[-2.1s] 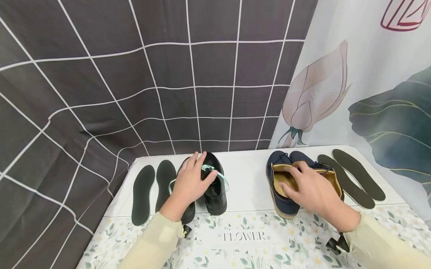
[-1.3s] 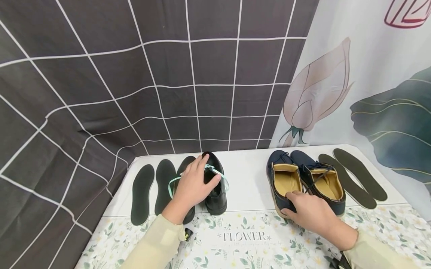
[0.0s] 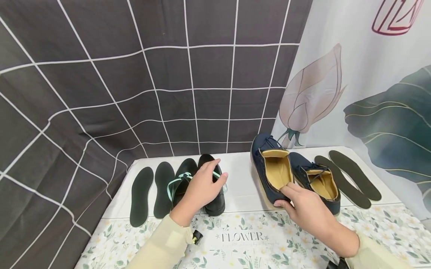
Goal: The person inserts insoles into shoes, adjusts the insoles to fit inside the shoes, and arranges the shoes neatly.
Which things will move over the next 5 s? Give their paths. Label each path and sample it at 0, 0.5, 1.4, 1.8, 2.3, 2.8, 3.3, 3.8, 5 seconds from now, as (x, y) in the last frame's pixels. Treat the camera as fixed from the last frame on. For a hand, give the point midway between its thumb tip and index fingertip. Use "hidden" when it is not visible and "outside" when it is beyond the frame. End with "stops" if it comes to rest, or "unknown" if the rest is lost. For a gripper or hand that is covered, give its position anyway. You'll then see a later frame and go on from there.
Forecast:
navy shoe with tan lining: (273, 170) (264, 173) (256, 191) (256, 196) (257, 199) stops
left hand: (227, 167) (238, 167) (245, 184) (247, 191) (249, 195) (247, 192) stops
right hand: (282, 203) (275, 212) (264, 232) (263, 236) (261, 237) (260, 236) (260, 237) (260, 236) (311, 189)

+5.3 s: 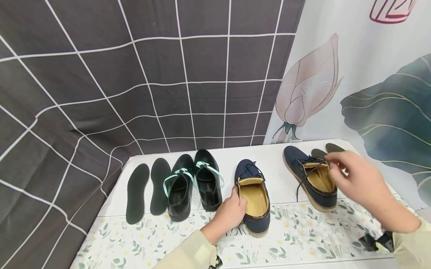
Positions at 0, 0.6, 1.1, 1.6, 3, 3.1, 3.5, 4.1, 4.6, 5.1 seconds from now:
dark olive insole: (321, 155) (321, 155) (336, 170) (334, 170) (336, 173) (336, 174) (335, 174) (337, 174) (345, 175) (350, 170)
right hand: (334, 163) (341, 164) (338, 171) (338, 174) (342, 177) (342, 177) (339, 176) (338, 177) (345, 178) (350, 172)

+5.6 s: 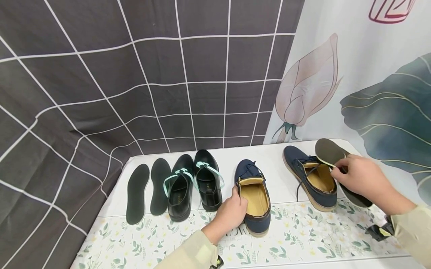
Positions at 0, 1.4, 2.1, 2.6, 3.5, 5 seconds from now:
dark olive insole: (343, 172) (290, 219) (277, 214) (273, 211) (265, 211) (256, 200)
right hand: (339, 173) (285, 220) (274, 213) (271, 213) (262, 208) (266, 213)

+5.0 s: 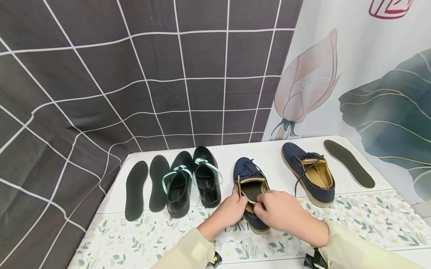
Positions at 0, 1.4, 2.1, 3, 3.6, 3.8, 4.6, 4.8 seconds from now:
navy shoe with tan lining: (251, 191) (251, 192) (252, 191) (252, 192) (255, 192) (258, 190) (268, 175) (270, 170)
dark olive insole: (255, 197) (252, 195) (252, 196) (252, 196) (256, 194) (259, 193) (270, 177) (272, 173)
right hand: (265, 210) (258, 212) (257, 219) (258, 224) (262, 224) (265, 222) (278, 204) (280, 198)

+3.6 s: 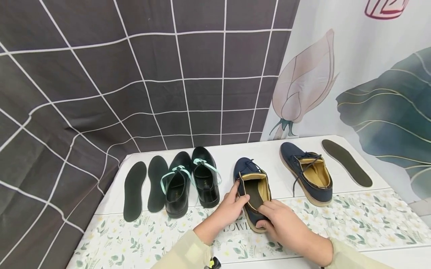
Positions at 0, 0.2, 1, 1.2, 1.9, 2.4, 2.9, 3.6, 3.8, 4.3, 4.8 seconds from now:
navy shoe with tan lining: (253, 191) (256, 190) (266, 174) (269, 170) (276, 171) stops
navy shoe with tan lining: (308, 173) (308, 173) (308, 173) (308, 173) (308, 173) (308, 173) (309, 170) (309, 171) (309, 171) (316, 164) (318, 156)
dark olive insole: (254, 194) (257, 193) (268, 177) (270, 172) (278, 171) stops
left hand: (246, 187) (247, 187) (248, 183) (248, 187) (250, 194) (250, 197) (248, 198) stops
right hand: (260, 224) (263, 222) (276, 204) (278, 197) (286, 193) (290, 190) (312, 187) (320, 198) (319, 197) (327, 192) (329, 188)

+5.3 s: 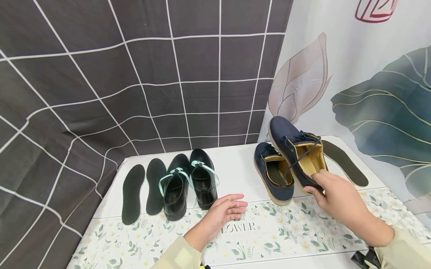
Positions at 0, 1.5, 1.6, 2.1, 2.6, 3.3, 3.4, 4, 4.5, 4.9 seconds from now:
navy shoe with tan lining: (299, 152) (249, 185) (248, 186) (245, 189) (245, 190) (242, 192) (242, 191) (242, 192) stops
left hand: (243, 200) (244, 189) (244, 190) (248, 197) (246, 198) (242, 197) (243, 198) (245, 201) (244, 200) (234, 186)
right hand: (313, 190) (263, 225) (261, 226) (257, 229) (255, 228) (249, 225) (248, 224) (247, 215) (268, 208) (265, 209)

